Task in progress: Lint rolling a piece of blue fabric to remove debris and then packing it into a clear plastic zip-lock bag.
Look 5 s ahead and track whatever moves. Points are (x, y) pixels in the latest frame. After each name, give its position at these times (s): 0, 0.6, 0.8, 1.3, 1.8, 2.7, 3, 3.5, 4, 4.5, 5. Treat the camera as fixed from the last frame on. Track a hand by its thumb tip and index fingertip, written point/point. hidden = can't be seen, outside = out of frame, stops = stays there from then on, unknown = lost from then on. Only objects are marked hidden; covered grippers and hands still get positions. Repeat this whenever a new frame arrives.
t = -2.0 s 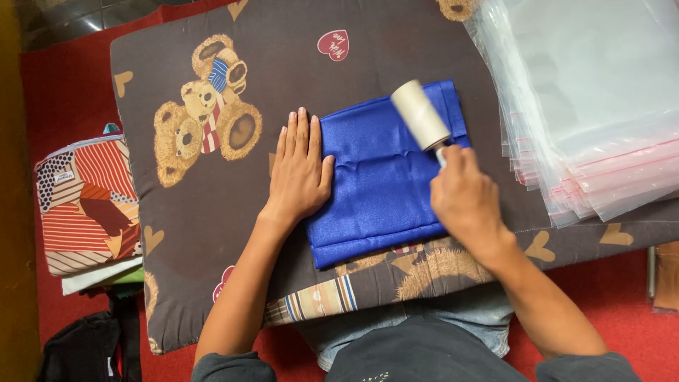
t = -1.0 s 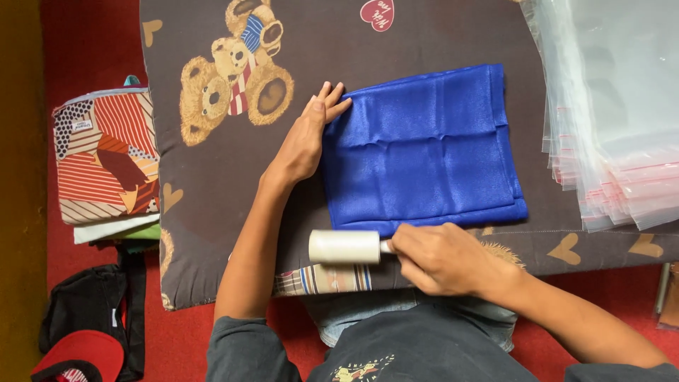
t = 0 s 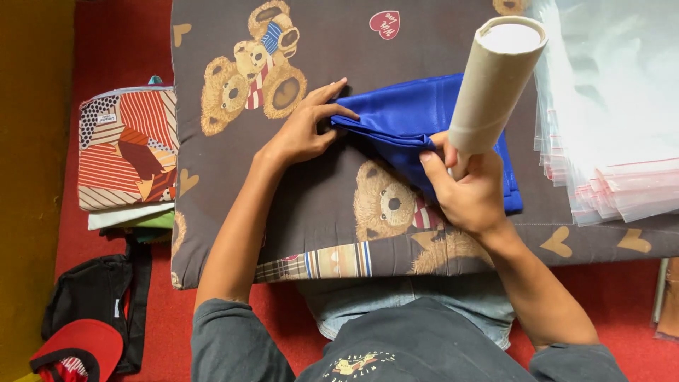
blue satin fabric: (430, 133) (463, 205) (479, 201) (414, 150) stops
white lint roller: (490, 95) (607, 235) (655, 214) (500, 70) (498, 131) (441, 97) (480, 74) (474, 101) (430, 145) (440, 160) (515, 156)
left hand: (334, 134)/(355, 117) (341, 182)/(338, 184) (342, 169)/(331, 176) (333, 95)/(319, 110) (336, 96)/(326, 102) (382, 128)/(366, 86) stops
right hand: (431, 150)/(450, 167) (612, 212)/(660, 216) (654, 136)/(665, 141) (485, 122)/(505, 123) (480, 175)/(497, 182) (451, 142)/(457, 131) (483, 129)/(493, 114) (480, 154)/(486, 140) (449, 197)/(445, 186) (461, 215)/(463, 203) (519, 213)/(528, 202)

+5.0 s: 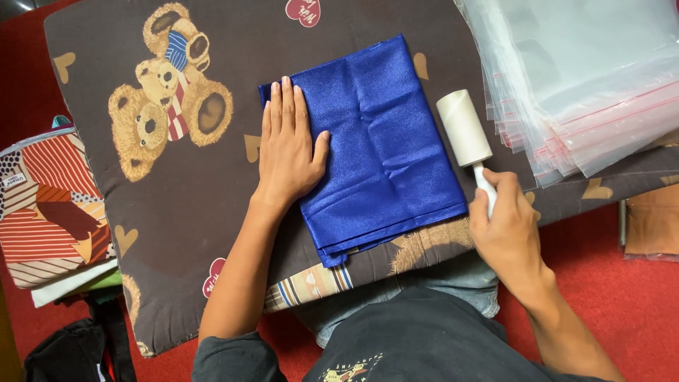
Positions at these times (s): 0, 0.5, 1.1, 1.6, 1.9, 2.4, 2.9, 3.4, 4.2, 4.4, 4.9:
white lint roller: (467, 136) (430, 182) (430, 205) (409, 182) (365, 248) (336, 205) (342, 211) (319, 136) (294, 67) (341, 61) (392, 74)
left hand: (328, 133)/(299, 89) (325, 132)/(298, 87) (325, 133)/(297, 88) (329, 135)/(302, 89) (327, 137)/(300, 92) (272, 112)/(295, 86) (266, 114)/(292, 88) (356, 208)/(354, 207) (363, 202)/(355, 205) (297, 136)/(304, 133) (303, 139)/(279, 96)
right hand: (482, 194)/(489, 181) (452, 234)/(454, 217) (456, 254)/(458, 240) (446, 226)/(446, 212) (416, 267)/(408, 259) (395, 212)/(381, 208) (398, 208)/(387, 202) (365, 129)/(361, 121) (346, 91)/(339, 81) (386, 103)/(382, 88) (418, 128)/(416, 109)

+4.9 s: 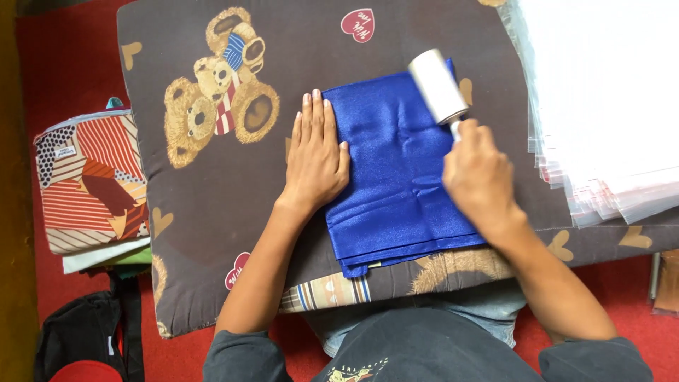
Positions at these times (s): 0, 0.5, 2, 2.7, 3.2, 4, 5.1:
white lint roller: (441, 93) (388, 149) (501, 199) (394, 247) (362, 227) (349, 106) (490, 108)
left hand: (344, 145)/(328, 101) (347, 145)/(329, 101) (347, 142)/(330, 98) (318, 115)/(330, 99) (296, 110)/(322, 95) (388, 206)/(374, 202) (345, 138)/(340, 93)
right hand: (460, 148)/(461, 129) (420, 200)/(416, 183) (513, 258)/(524, 244) (450, 258)/(443, 251) (415, 226)/(411, 224) (393, 117)/(391, 105) (496, 154)/(510, 155)

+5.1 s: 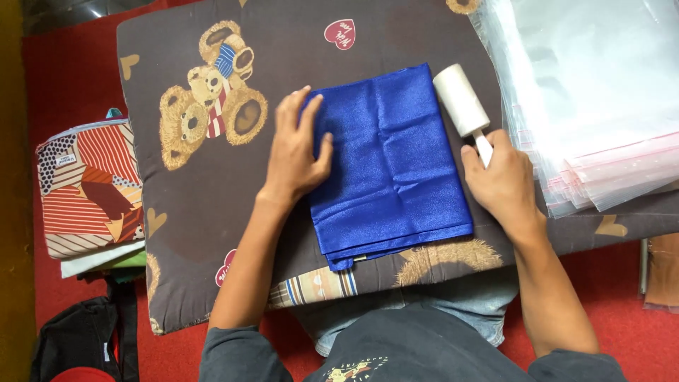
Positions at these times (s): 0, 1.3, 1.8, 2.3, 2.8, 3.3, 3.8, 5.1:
white lint roller: (465, 107) (484, 176) (675, 137) outside (623, 108) (618, 85) stops
clear zip-lock bag: hidden hidden (645, 83) (650, 65) outside (423, 27) (367, 31) (369, 38)
left hand: (328, 138)/(321, 95) (356, 226)/(338, 211) (599, 155)/(601, 142) (584, 116)/(583, 122) (470, 3)/(484, 2) (330, 91)/(335, 94) (334, 108)/(335, 107) (311, 103)/(304, 103)
right hand: (472, 150)/(485, 151) (494, 225)/(507, 221) (671, 206)/outside outside (651, 152)/(671, 137) (516, 108)/(550, 80) (393, 88)/(407, 79) (444, 70)/(454, 75)

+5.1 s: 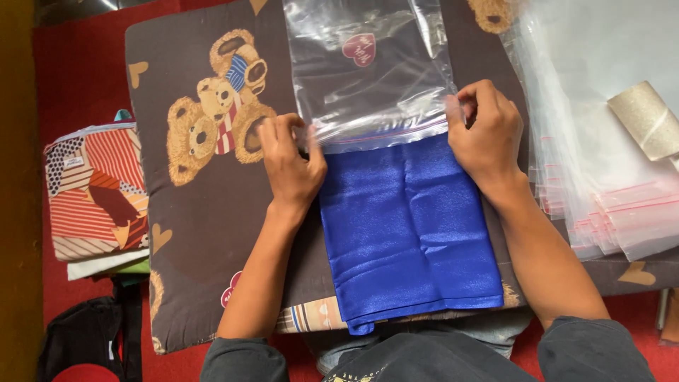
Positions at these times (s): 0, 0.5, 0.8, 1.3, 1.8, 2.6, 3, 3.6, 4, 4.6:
clear zip-lock bag: (370, 69) (356, 66) (344, 68) (344, 70) (355, 73) (355, 68) (354, 66) (368, 64) (368, 64) (383, 64)
left hand: (308, 128)/(302, 128) (306, 132)/(302, 117) (303, 136)/(299, 125) (309, 142)/(301, 140) (309, 150)/(309, 152) (310, 154)/(311, 157) (317, 162)/(317, 156) (316, 159)/(314, 153) (317, 158)/(316, 152) (328, 156)/(326, 151)
right hand: (451, 97)/(461, 103) (434, 109)/(460, 66) (434, 123)/(452, 99) (437, 168)/(452, 158) (452, 166)/(432, 159) (441, 140)/(439, 134) (436, 131)/(444, 119) (436, 120)/(473, 100) (451, 133)/(471, 96) (454, 115)/(478, 96)

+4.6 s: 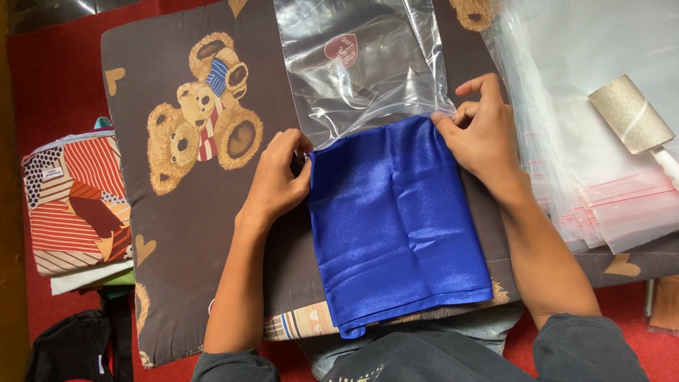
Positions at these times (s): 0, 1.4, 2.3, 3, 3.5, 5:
clear zip-lock bag: (363, 66) (364, 65) (361, 65) (359, 68) (349, 76) (348, 81)
left hand: (313, 159)/(310, 155) (321, 159)/(318, 157) (324, 161)/(319, 157) (314, 166)/(313, 157) (289, 171)/(287, 160) (313, 166)/(293, 154)
right hand: (438, 115)/(461, 94) (430, 145)/(433, 138) (429, 142)/(440, 119) (436, 124)/(448, 111) (422, 131)/(439, 130) (431, 133)/(446, 129)

